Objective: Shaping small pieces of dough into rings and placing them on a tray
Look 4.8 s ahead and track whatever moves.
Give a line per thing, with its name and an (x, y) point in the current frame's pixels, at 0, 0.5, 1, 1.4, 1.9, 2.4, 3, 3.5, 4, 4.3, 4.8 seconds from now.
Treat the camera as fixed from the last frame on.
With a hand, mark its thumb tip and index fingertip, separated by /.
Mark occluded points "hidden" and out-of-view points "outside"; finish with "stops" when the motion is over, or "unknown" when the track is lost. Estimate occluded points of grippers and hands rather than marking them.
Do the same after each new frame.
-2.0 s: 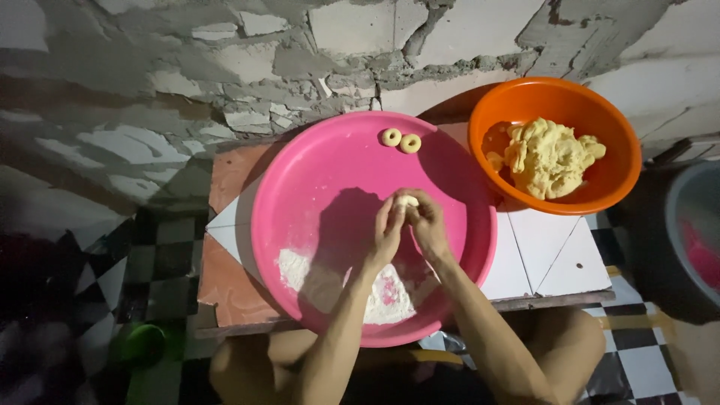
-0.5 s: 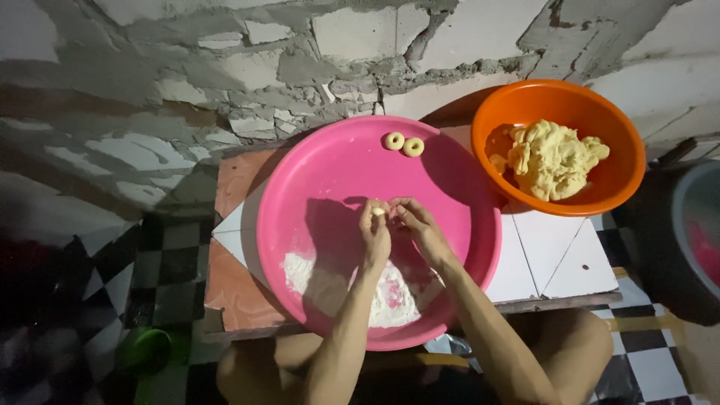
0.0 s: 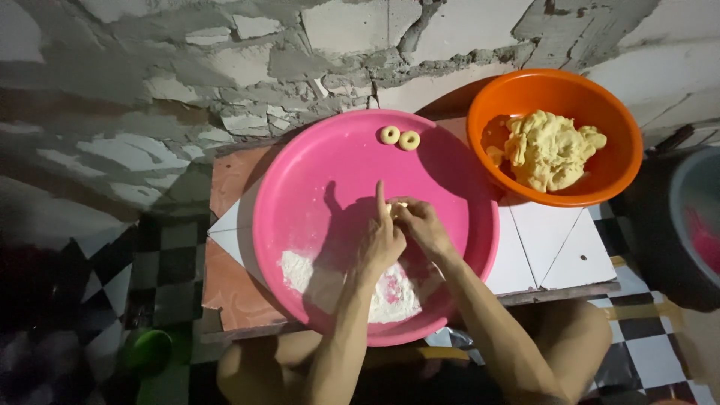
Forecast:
small piece of yellow dough: (396, 207) (432, 200) (410, 211) (409, 216) (400, 209) (402, 209) hidden hidden hidden (406, 206) (401, 203)
left hand: (395, 234)/(381, 186) (379, 224)/(367, 188) (388, 239)/(382, 214) (388, 241)/(381, 216) (309, 216)/(301, 202) (283, 222)/(249, 209) stops
right hand: (392, 209)/(385, 206) (411, 201)/(410, 191) (411, 207)/(405, 194) (409, 212)/(411, 201) (405, 230)/(402, 218) (402, 203)/(414, 199) (406, 205)/(403, 215) (395, 202)/(398, 195) (413, 225)/(401, 220) (408, 194)/(406, 177) (409, 219)/(399, 216)

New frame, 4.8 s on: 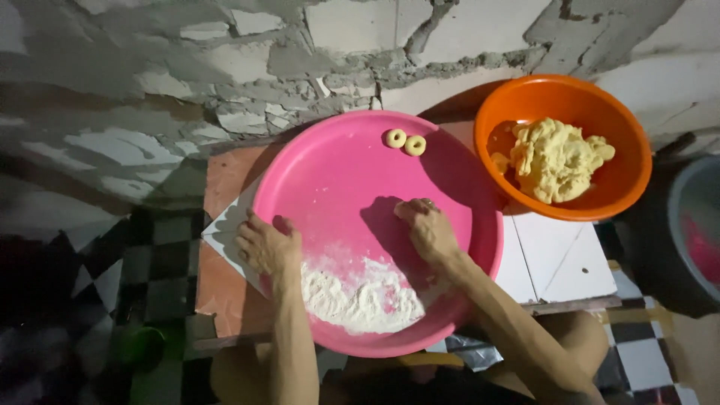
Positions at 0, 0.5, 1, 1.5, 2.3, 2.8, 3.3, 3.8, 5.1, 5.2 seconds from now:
right hand: (414, 221)/(403, 217) (405, 191)/(408, 188) (415, 228)/(407, 221) (407, 209)/(407, 202) (399, 204)/(405, 193) (413, 207)/(408, 205) (393, 198)/(395, 191) (416, 215)/(413, 219) (399, 201)/(403, 196) (405, 208)/(402, 204)

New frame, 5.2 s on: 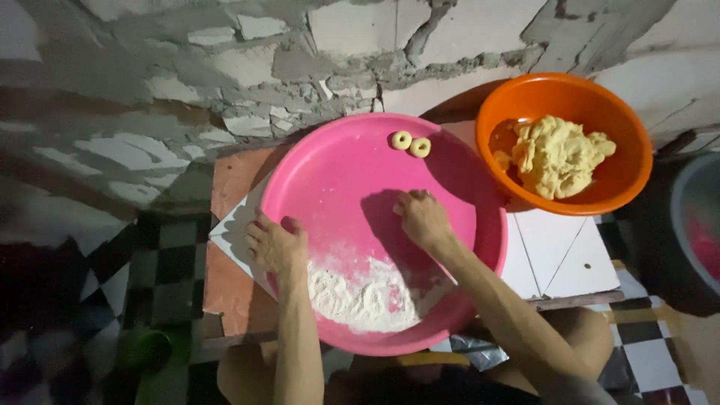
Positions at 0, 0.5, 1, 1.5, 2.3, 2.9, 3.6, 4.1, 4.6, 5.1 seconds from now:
right hand: (405, 211)/(403, 207) (416, 204)/(415, 207) (404, 225)/(397, 211) (402, 210)/(408, 192) (413, 211)/(414, 201) (418, 236)/(407, 225) (404, 213)/(399, 214) (415, 209)/(410, 186) (420, 239)/(401, 221) (404, 208)/(405, 201)

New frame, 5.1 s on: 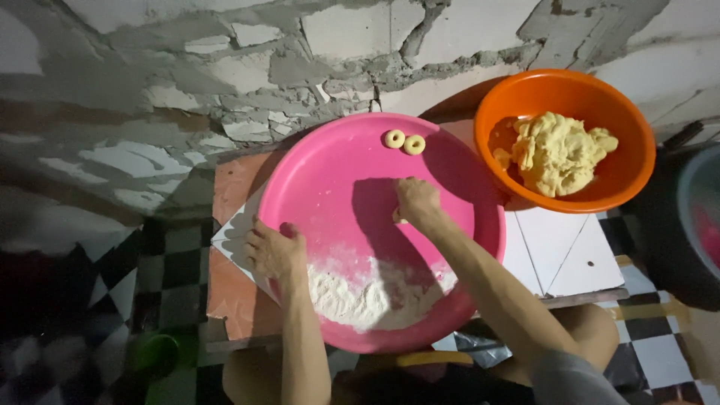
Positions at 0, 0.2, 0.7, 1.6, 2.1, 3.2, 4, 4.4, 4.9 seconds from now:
right hand: (405, 211)/(406, 204) (397, 219)/(397, 215) (413, 207)/(414, 200) (404, 212)/(407, 194) (411, 236)/(399, 228) (408, 221)/(408, 217) (404, 216)/(405, 214) (396, 208)/(395, 199) (411, 220)/(414, 208)

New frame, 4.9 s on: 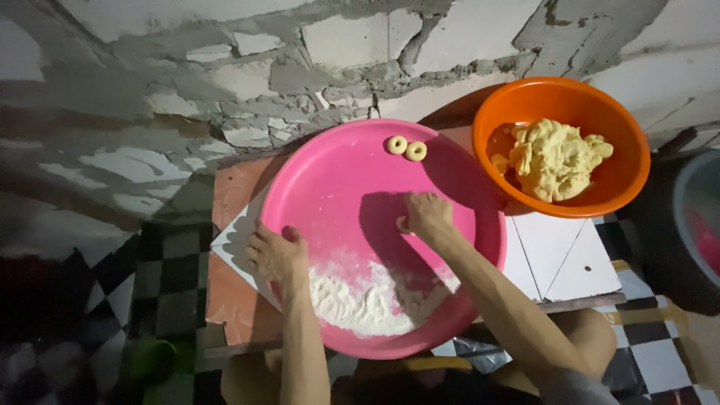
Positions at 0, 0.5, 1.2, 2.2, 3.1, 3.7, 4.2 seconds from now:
right hand: (410, 223)/(413, 211) (418, 237)/(407, 234) (398, 222)/(398, 220) (415, 235)/(398, 230) (415, 230)/(409, 223) (407, 228)/(399, 223) (397, 211)/(400, 207)

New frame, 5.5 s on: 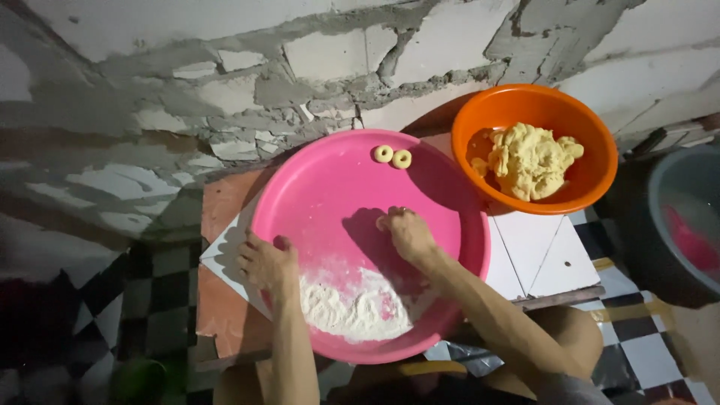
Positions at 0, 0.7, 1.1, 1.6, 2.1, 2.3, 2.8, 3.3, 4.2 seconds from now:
right hand: (393, 229)/(386, 235) (394, 230)/(381, 230) (402, 231)/(393, 235) (388, 227)/(389, 221) (409, 220)/(406, 223) (398, 209)/(392, 208) (408, 238)/(397, 240) (393, 222)/(391, 217) (393, 228)/(396, 226)

